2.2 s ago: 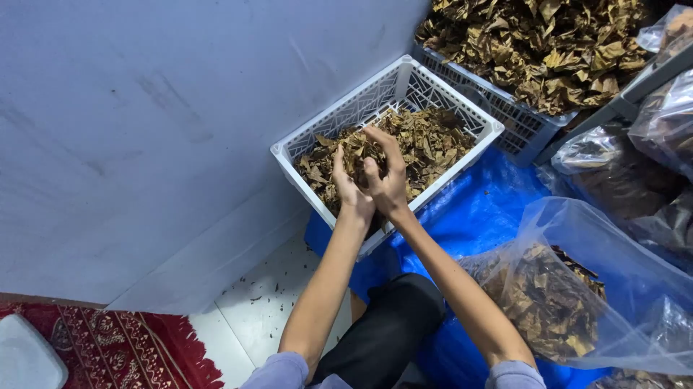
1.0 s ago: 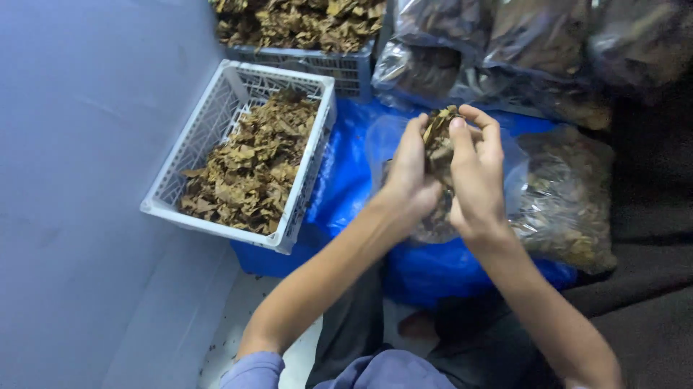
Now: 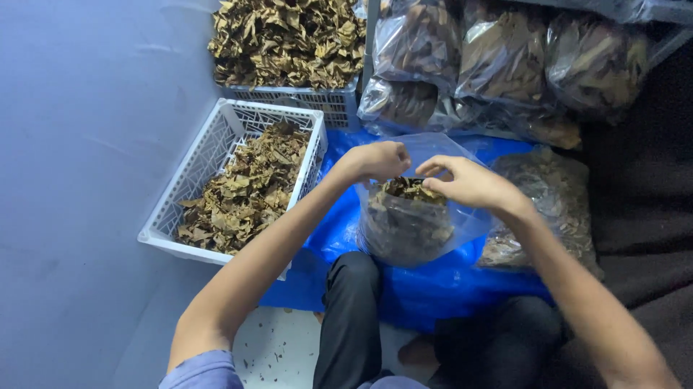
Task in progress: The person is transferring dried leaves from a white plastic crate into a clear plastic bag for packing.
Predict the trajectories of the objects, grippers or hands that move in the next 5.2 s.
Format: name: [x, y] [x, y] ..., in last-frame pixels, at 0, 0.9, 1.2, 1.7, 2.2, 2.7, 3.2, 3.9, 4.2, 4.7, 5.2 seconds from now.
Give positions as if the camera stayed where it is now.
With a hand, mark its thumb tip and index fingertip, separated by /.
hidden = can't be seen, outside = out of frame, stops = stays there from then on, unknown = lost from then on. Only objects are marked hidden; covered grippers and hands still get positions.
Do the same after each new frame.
open clear plastic bag: [420, 202] [421, 212] [426, 203] [421, 199] [423, 199] [425, 192] [419, 200] [407, 193] stops
left hand: [404, 165]/[398, 162] [397, 185]/[391, 178] [390, 233]/[388, 229] [372, 219]/[367, 213] [325, 204]/[334, 190] [267, 218]/[273, 200] [158, 245]/[166, 231] [173, 208]/[181, 207] [182, 196]/[188, 195] [171, 200]/[187, 199] [185, 192]/[200, 189]
right hand: [426, 184]/[419, 174] [432, 213]/[420, 209] [419, 234]/[423, 237] [406, 205]/[405, 210] [415, 198]/[411, 191] [416, 195]/[412, 183] [393, 203]/[393, 190] [210, 255]/[216, 212] [233, 229]/[225, 215] [188, 193]/[200, 194] [197, 179]/[211, 190]

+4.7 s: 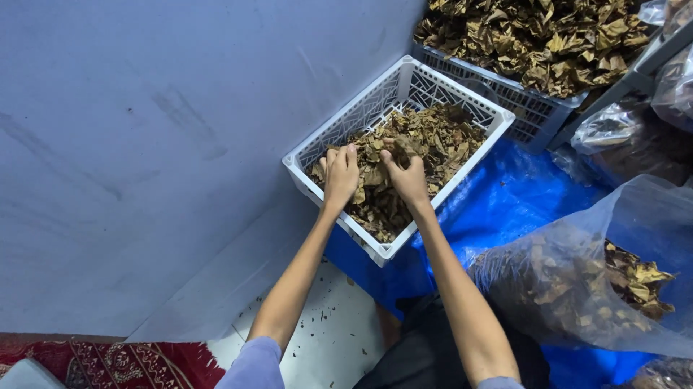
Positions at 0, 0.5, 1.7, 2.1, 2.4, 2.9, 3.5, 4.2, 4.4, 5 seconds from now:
left hand: [350, 146]/[357, 151] [368, 146]/[377, 148] [349, 141]/[348, 136] [387, 128]/[376, 126] [398, 119]/[384, 123] [409, 107]/[402, 100] [426, 100]/[419, 100] [438, 90]/[429, 101] [445, 100]/[436, 106] [448, 83]/[440, 100]
right hand: [375, 151]/[379, 155] [390, 141]/[390, 156] [374, 151]/[378, 130] [402, 126]/[437, 117] [395, 141]/[405, 133] [440, 112]/[464, 112] [431, 120]/[453, 116] [451, 113]/[464, 111] [443, 116]/[468, 113] [442, 97]/[441, 113]

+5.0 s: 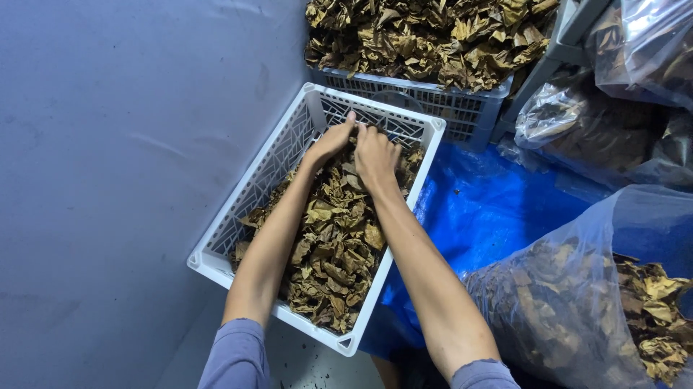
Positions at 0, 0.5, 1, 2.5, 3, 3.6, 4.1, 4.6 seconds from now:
left hand: [358, 111]/[359, 127] [304, 157]/[324, 148] [326, 175]/[317, 179] [367, 148]/[384, 143] [369, 147]/[382, 138] [390, 145]/[393, 140] [387, 129]/[389, 135] [356, 130]/[337, 161]
right hand: [358, 127]/[365, 141] [323, 136]/[320, 154] [362, 147]/[387, 141] [371, 149]/[398, 145] [370, 150]/[399, 147] [383, 157]/[403, 149] [385, 149]/[388, 150] [322, 169]/[337, 161]

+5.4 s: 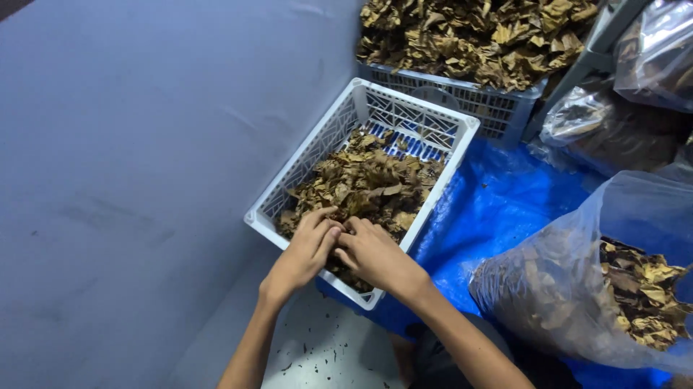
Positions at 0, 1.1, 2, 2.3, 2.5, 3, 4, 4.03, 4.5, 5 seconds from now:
handful of dried leaves: hidden [335, 177] [344, 177] [344, 183] [347, 186] [345, 178] [353, 172] [354, 172] [352, 158] [351, 153]
left hand: [336, 228]/[340, 232] [325, 160]/[320, 163] [339, 167]/[337, 160] [328, 168]/[339, 189] [342, 183]/[333, 181] [332, 154]/[335, 143] [328, 146]/[345, 142] [328, 146]/[344, 141] [328, 131]/[346, 129] [344, 116]/[342, 123]
right hand: [344, 252]/[345, 247] [338, 164]/[339, 156] [352, 193]/[363, 183] [356, 188]/[349, 173] [354, 168]/[367, 168] [340, 152]/[331, 154] [364, 154]/[351, 146] [364, 154]/[351, 146] [368, 133]/[357, 127] [368, 135]/[352, 126]

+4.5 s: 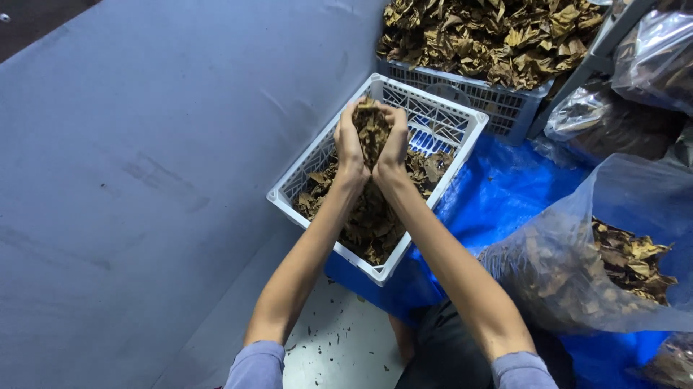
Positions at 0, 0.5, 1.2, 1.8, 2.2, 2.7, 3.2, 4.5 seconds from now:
handful of dried leaves: [371, 128] [370, 126] [380, 97] [393, 110] [511, 99] outside [642, 266] hidden
left hand: [353, 99]/[368, 100] [368, 86]/[363, 97] [364, 65]/[386, 76] [383, 77]/[401, 82] [515, 88]/[527, 100] outside outside [324, 167]/[330, 159]
right hand: [389, 105]/[378, 100] [386, 110]/[371, 101] [389, 64]/[376, 74] [407, 78]/[389, 84] [549, 76]/[523, 59] outside outside [356, 196]/[386, 173]

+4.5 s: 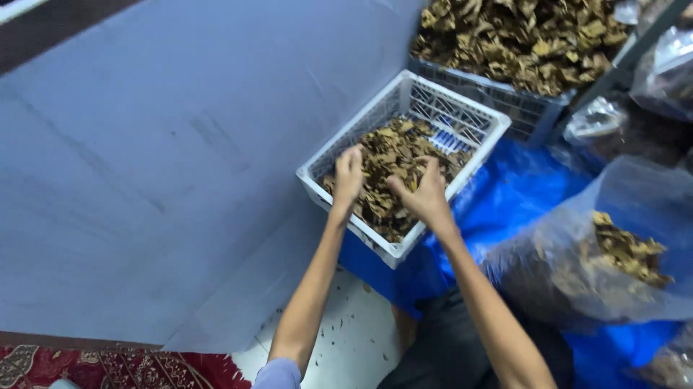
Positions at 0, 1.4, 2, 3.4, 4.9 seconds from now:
handful of dried leaves: hidden [401, 139] [393, 150] [401, 162] [409, 143]
left hand: [359, 152]/[364, 148] [386, 118]/[401, 123] [382, 134]/[384, 134] [389, 149]/[387, 147] [388, 116]/[395, 116]
right hand: [388, 180]/[417, 164] [399, 140]/[399, 129] [403, 152]/[394, 146] [422, 135]/[423, 137] [423, 142]/[428, 127]

